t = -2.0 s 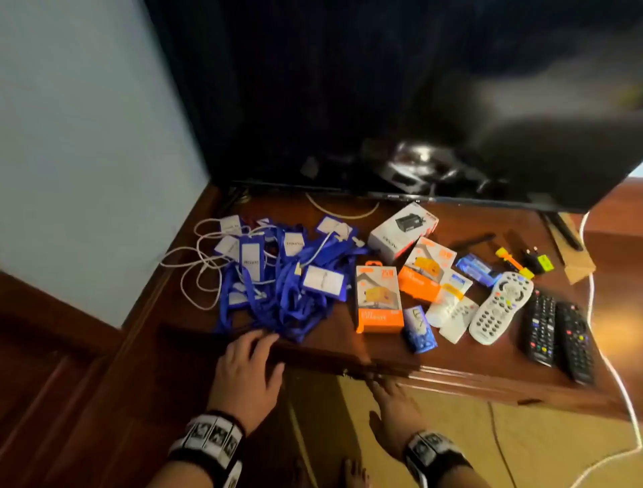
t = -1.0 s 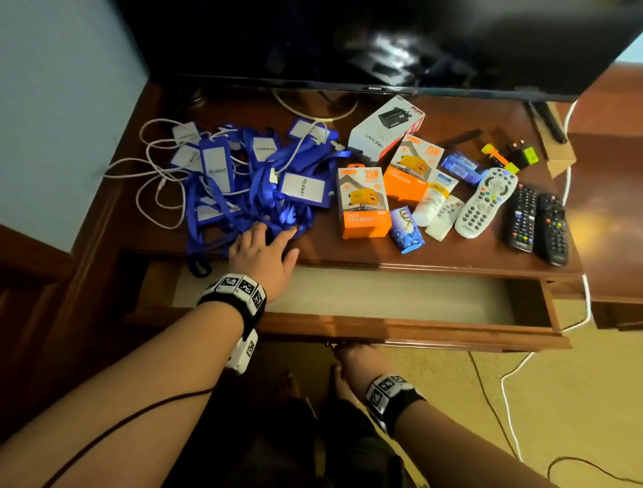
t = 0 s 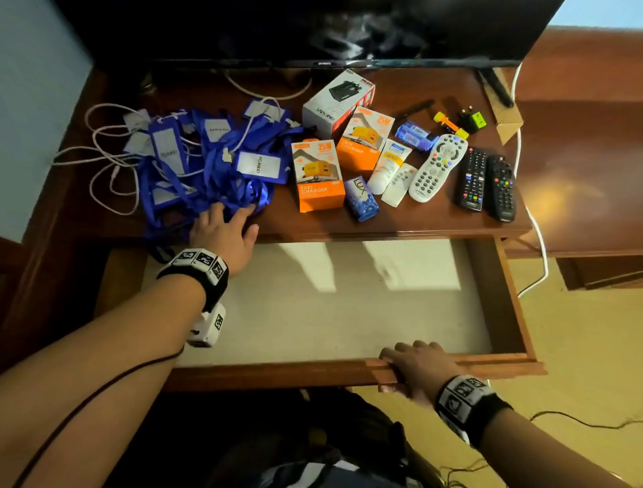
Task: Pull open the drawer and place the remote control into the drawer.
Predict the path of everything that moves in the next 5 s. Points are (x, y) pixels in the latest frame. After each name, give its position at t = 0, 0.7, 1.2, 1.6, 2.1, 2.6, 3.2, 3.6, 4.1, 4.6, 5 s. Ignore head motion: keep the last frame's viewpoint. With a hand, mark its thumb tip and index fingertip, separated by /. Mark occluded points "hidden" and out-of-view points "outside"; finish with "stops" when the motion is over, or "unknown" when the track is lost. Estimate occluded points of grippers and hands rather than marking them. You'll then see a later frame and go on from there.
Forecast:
rounded black remote: (501, 187) (501, 187) (509, 177) (534, 247) (497, 299) (503, 314) (570, 278) stops
rectangular black remote: (472, 178) (472, 178) (472, 178) (488, 168) (495, 212) (450, 293) (471, 309) (561, 259) stops
large white remote: (438, 167) (438, 167) (438, 167) (438, 167) (438, 167) (438, 167) (438, 167) (431, 169) (484, 229) (431, 308) (413, 316)
small white remote: (399, 185) (399, 185) (399, 185) (399, 185) (399, 185) (399, 185) (399, 185) (399, 185) (408, 175) (424, 203) (370, 295)
left hand: (253, 228)/(246, 207) (258, 235)/(250, 205) (415, 226)/(405, 220) (497, 196)/(472, 170) (478, 247)/(456, 247) (434, 325)/(416, 323) (459, 349)/(436, 346) (429, 242)/(415, 247) (420, 199)/(403, 180) (428, 215)/(413, 198) (380, 294)/(371, 262)
right hand: (382, 386)/(380, 360) (454, 248)/(466, 233) (493, 206)/(512, 194) (504, 281)/(526, 255) (480, 328)/(473, 284) (484, 327)/(480, 292) (447, 184)/(466, 166) (410, 159)/(459, 150) (463, 237)/(493, 197) (417, 320)/(416, 253) (403, 326)/(398, 273)

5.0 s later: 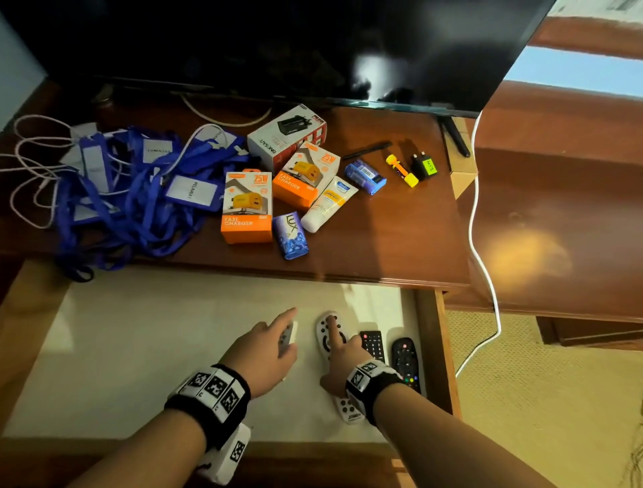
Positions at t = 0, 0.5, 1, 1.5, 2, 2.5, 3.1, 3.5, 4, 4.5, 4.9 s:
large white remote: (339, 366) (360, 376) (363, 377) (365, 385) (365, 375) stops
small white remote: (286, 340) (317, 345) (340, 361) (343, 399) (342, 391) stops
yellow glue stick: (402, 170) (402, 170) (402, 170) (402, 170) (398, 163) (397, 189) (379, 323) (381, 319) (380, 301) (369, 318) (384, 312)
black plug with green label: (424, 166) (424, 166) (424, 166) (424, 166) (416, 162) (408, 231) (396, 329) (398, 320) (401, 310) (403, 301) (403, 301)
thin black pen: (366, 150) (366, 150) (366, 150) (366, 150) (366, 150) (366, 150) (383, 146) (404, 108) (364, 324) (350, 299) (370, 298)
left hand: (296, 341)/(295, 303) (324, 350)/(319, 325) (342, 370)/(339, 344) (348, 392)/(349, 364) (345, 302)/(338, 301) (362, 188)/(357, 184) (360, 158)/(356, 155) (393, 125)/(385, 129) (356, 340)/(348, 347) (347, 315)/(342, 316) (362, 304)/(370, 305)
right hand: (326, 377)/(331, 316) (353, 383)/(362, 321) (360, 367)/(356, 314) (377, 365)/(365, 326) (401, 168)/(406, 152) (397, 197)/(403, 185) (387, 327)/(392, 323) (392, 323)/(394, 312) (396, 312)/(395, 292) (405, 320)/(407, 316) (399, 304)/(398, 302)

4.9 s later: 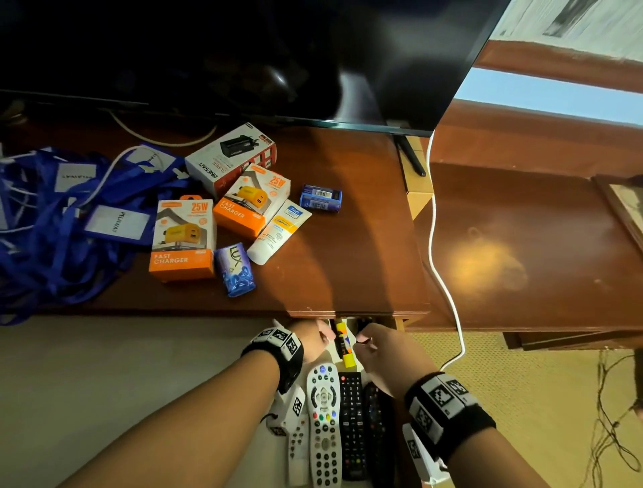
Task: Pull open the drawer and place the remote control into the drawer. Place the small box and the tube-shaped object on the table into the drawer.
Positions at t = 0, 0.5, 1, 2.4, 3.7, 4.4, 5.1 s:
small blue box with barcode: (320, 198) (320, 198) (324, 216) (264, 481) stops
blue Lux soap: (235, 270) (235, 270) (239, 261) (255, 398) (275, 418) stops
white cream tube: (278, 231) (278, 231) (278, 231) (278, 231) (270, 234) (293, 321) (276, 392)
left hand: (322, 337)/(331, 336) (255, 345)/(248, 353) (249, 255)/(230, 248) (254, 432)/(253, 376) (272, 446)/(271, 381) (268, 441)/(247, 442) (259, 438)/(256, 443)
right hand: (356, 341)/(356, 337) (316, 249)/(319, 225) (319, 231)/(331, 207) (292, 403)/(291, 399) (263, 237)/(296, 229) (289, 338)/(314, 302) (281, 410)/(303, 317)

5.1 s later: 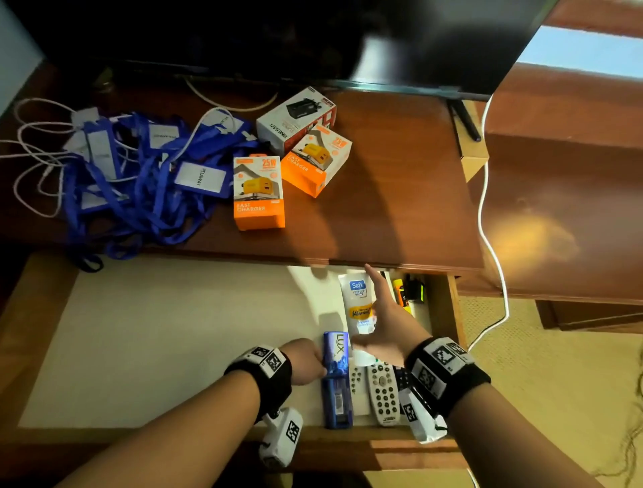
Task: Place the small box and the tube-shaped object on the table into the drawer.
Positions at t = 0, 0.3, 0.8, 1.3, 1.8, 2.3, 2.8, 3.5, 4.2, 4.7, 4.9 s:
white cream tube: (361, 312) (336, 317) (284, 352) (291, 381) (274, 377) stops
orange charger box: (258, 191) (258, 191) (258, 191) (261, 184) (253, 199) (196, 313) (229, 333) (204, 386) (221, 386) (218, 391) (220, 392)
orange charger box: (315, 159) (315, 159) (315, 159) (315, 159) (315, 159) (312, 160) (282, 264) (263, 375) (274, 384) (268, 388) (268, 388)
left hand: (321, 371)/(317, 376) (294, 355)/(301, 351) (212, 307)/(216, 303) (287, 197)/(237, 160) (276, 217)/(230, 177) (212, 337)/(172, 289) (248, 358)/(220, 294) (213, 394)/(205, 345) (223, 375)/(221, 337) (223, 381)/(222, 341) (229, 382)/(226, 338)
right hand: (348, 342)/(367, 264) (329, 342)/(352, 273) (291, 385)/(303, 319) (297, 395)/(316, 335) (338, 148)/(356, 154) (267, 153)/(332, 132) (260, 309)/(287, 207) (240, 420)/(260, 333) (270, 396)/(282, 340) (252, 359)/(274, 328) (269, 226)/(277, 227)

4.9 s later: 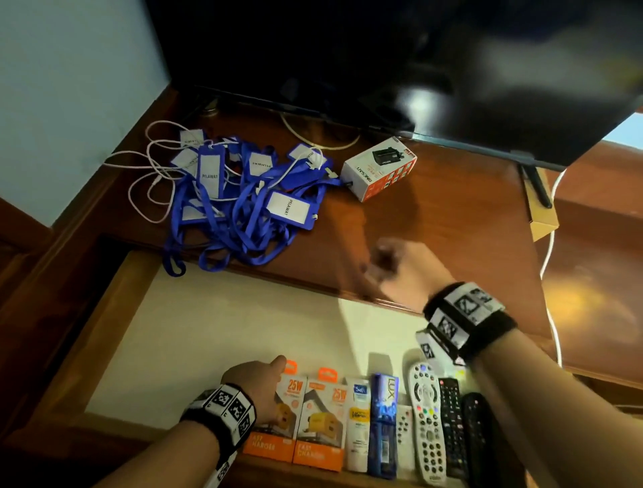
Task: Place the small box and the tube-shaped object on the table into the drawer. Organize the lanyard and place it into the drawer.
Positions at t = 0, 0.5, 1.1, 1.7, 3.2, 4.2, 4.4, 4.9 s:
orange charger box: (276, 416) (279, 411) (272, 399) stops
white and red charger box: (379, 168) (378, 167) (377, 274) (325, 351) (318, 344) stops
blue lanyard with badge: (289, 208) (289, 208) (292, 209) (296, 222) (306, 236) (188, 14) outside (150, 200)
left hand: (286, 408)/(284, 361) (285, 383)/(276, 349) (298, 247)/(291, 206) (291, 240)/(283, 212) (317, 246)/(301, 223) (154, 144)/(214, 132) (183, 160)/(192, 203) (181, 37)/(166, 72)
right hand: (361, 267)/(371, 271) (363, 214)/(362, 162) (385, 286)/(372, 262) (320, 376)/(336, 312) (343, 330)/(344, 307) (243, 72)/(252, 74) outside/(384, 2) (216, 220)/(231, 212)

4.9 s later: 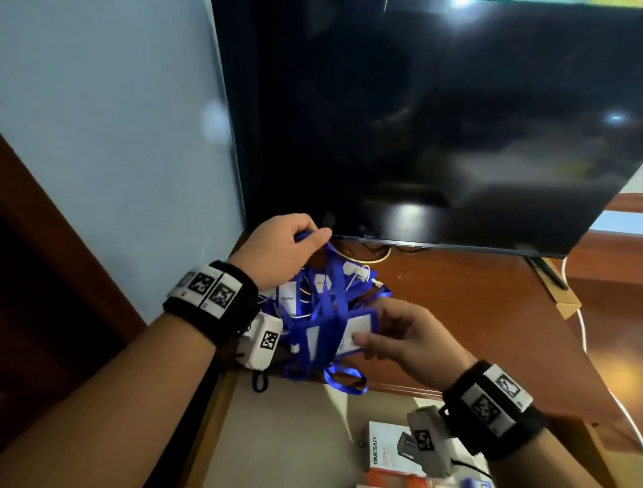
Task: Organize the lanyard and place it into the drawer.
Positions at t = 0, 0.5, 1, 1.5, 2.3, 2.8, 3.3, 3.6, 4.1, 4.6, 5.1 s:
blue lanyard with badge: (337, 334) (388, 300) (353, 311) (341, 329) (317, 481) outside outside outside hidden hidden hidden
blue lanyard with badge: (287, 297) (287, 297) (287, 297) (287, 297) (287, 297) (287, 297) (287, 297) (287, 292) (312, 213) (409, 50) (405, 244)
left hand: (329, 233)/(316, 250) (360, 332)/(347, 349) (321, 317)/(322, 320) (325, 322)/(337, 329) (304, 484)/outside outside outside (274, 399)/(264, 416) (272, 298)/(261, 281) (374, 147)/(374, 157) (399, 118)/(397, 150)
right hand: (358, 340)/(364, 333) (394, 304)/(410, 311) (374, 324)/(378, 319) (363, 343)/(361, 345) (368, 462)/(359, 435) (344, 378)/(340, 363) (312, 323)/(325, 306) (288, 302)/(303, 306) (318, 208)/(321, 208) (427, 33)/(432, 45) (408, 239)/(412, 243)

